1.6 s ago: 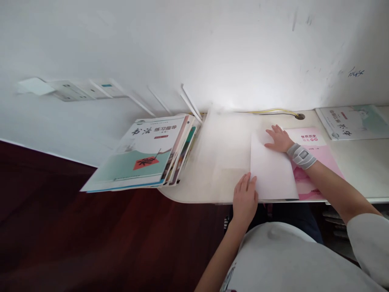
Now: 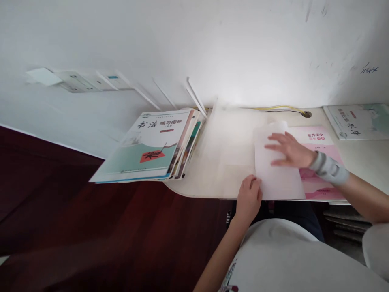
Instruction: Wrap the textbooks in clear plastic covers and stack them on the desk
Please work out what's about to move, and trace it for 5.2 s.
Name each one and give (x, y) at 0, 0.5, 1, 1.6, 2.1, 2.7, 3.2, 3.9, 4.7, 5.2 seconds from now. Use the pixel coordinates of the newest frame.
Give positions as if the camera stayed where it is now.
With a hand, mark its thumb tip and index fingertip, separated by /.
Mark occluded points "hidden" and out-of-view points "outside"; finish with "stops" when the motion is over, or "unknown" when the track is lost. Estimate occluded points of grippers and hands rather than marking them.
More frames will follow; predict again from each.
pink history workbook: (298, 165) (296, 164) (297, 166) (293, 164) (294, 164) (291, 163) (290, 163) (288, 163) (288, 165) (293, 161)
left hand: (255, 188)/(261, 182) (255, 186)/(260, 183) (273, 193)/(271, 186) (277, 198)/(281, 196) (278, 199)/(281, 196) (272, 199)/(277, 197) (270, 199)/(275, 196) (272, 198)/(276, 194) (229, 172)/(226, 176) unknown
right hand: (271, 163)/(265, 148) (282, 196)/(268, 195) (282, 163)/(273, 153) (273, 131)/(272, 124) (274, 128)/(274, 123) (270, 136)/(268, 124) (269, 139)/(268, 127) (267, 139)/(265, 127) (275, 134)/(274, 125) (286, 162)/(282, 143)

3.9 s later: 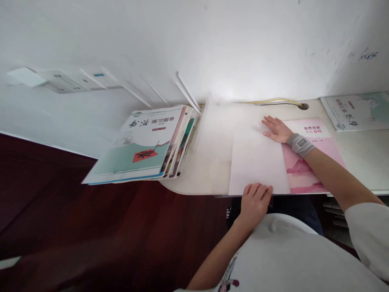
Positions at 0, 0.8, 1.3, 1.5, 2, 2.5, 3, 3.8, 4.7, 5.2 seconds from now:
pink history workbook: (284, 157) (285, 159) (289, 155) (289, 155) (314, 154) (307, 159) (300, 158) (300, 157) (304, 157) (299, 158)
clear plastic book cover: (281, 157) (282, 159) (286, 155) (285, 153) (316, 153) (309, 159) (300, 158) (300, 157) (304, 157) (299, 158)
left hand: (268, 193)/(273, 189) (224, 169)/(222, 173) unknown
right hand: (263, 134)/(261, 122) (271, 129)/(270, 119) (282, 157)/(278, 138) (282, 166)/(275, 140) (361, 128)/(325, 129) (341, 153)/(336, 144) (324, 134)/(319, 135) (332, 130)/(328, 130) (290, 138)/(288, 134) (315, 141)/(318, 132)

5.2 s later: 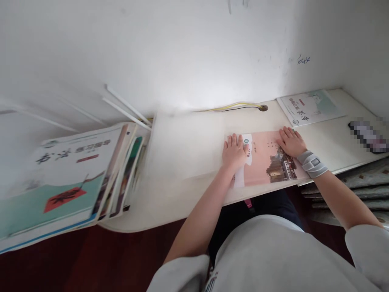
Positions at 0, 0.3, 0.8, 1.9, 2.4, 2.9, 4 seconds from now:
pink history workbook: (267, 158) (266, 160) (264, 157) (268, 155) (269, 154) (270, 157) (275, 161)
clear plastic book cover: (267, 158) (266, 160) (264, 157) (268, 155) (269, 154) (270, 157) (275, 161)
left hand: (246, 145)/(240, 136) (237, 139)/(231, 136) (227, 133)/(227, 131) (227, 131)/(225, 132) (227, 130)/(227, 135) (255, 135)/(254, 128) (249, 147)/(244, 139)
right hand: (278, 139)/(280, 130) (283, 138)/(285, 130) (269, 139)/(266, 131) (292, 117)/(292, 112) (298, 121)/(299, 124) (283, 127)/(284, 123) (320, 175)/(317, 173)

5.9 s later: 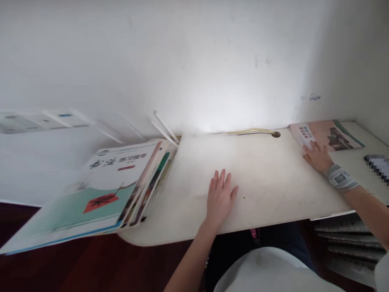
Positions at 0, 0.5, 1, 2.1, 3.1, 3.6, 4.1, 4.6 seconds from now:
clear plastic book cover: (210, 165) (211, 167) (232, 151) (242, 175) stops
green and white calligraphy book: (98, 189) (98, 189) (98, 189) (98, 189) (140, 162) (223, 169) (225, 174) (225, 173)
left hand: (236, 189)/(230, 178) (219, 186)/(222, 188) (246, 190)/(252, 189) (181, 201)/(178, 193) (86, 192)/(94, 182) (202, 180)/(204, 178) (201, 186)/(199, 183) (202, 184)/(202, 179)
right hand: (302, 156)/(301, 148) (258, 197)/(252, 188) unknown

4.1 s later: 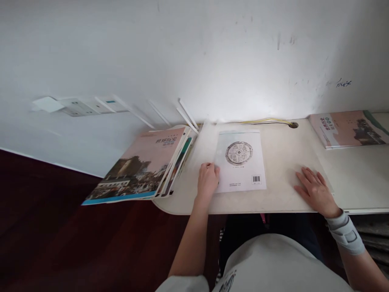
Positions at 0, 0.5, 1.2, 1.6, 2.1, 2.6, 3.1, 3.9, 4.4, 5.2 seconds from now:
green and white calligraphy book: (239, 161) (240, 160) (251, 158) (255, 159) (258, 159) (259, 161) (259, 160) (258, 162) stops
left hand: (218, 168)/(216, 166) (219, 167)/(219, 162) (277, 181)/(286, 172) (288, 182)/(293, 174) (295, 180)/(299, 171) (298, 184)/(300, 177) (295, 186)/(297, 180) (280, 185)/(284, 183) (269, 188)/(269, 193) (292, 186)/(297, 181)
right hand: (297, 186)/(296, 174) (297, 186)/(297, 174) (297, 184)/(299, 169) (301, 181)/(300, 168) (303, 180)/(301, 166) (304, 178)/(304, 165) (302, 180)/(303, 166) (303, 170)/(302, 166) (304, 169)/(305, 160) (304, 180)/(302, 170)

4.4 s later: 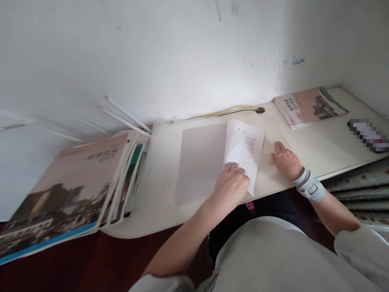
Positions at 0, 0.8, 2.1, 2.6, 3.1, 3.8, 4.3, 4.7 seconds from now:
left hand: (240, 181)/(241, 186) (265, 172)/(269, 167) (250, 116)/(254, 118) (255, 116)/(253, 121) (256, 116)/(252, 119) (256, 120)/(254, 117) (239, 184)/(248, 175) (250, 177)/(260, 171)
right hand: (274, 154)/(274, 144) (275, 164)/(272, 154) (269, 159)/(268, 148) (269, 159)/(265, 150) (258, 153)/(259, 143) (266, 150)/(262, 142) stops

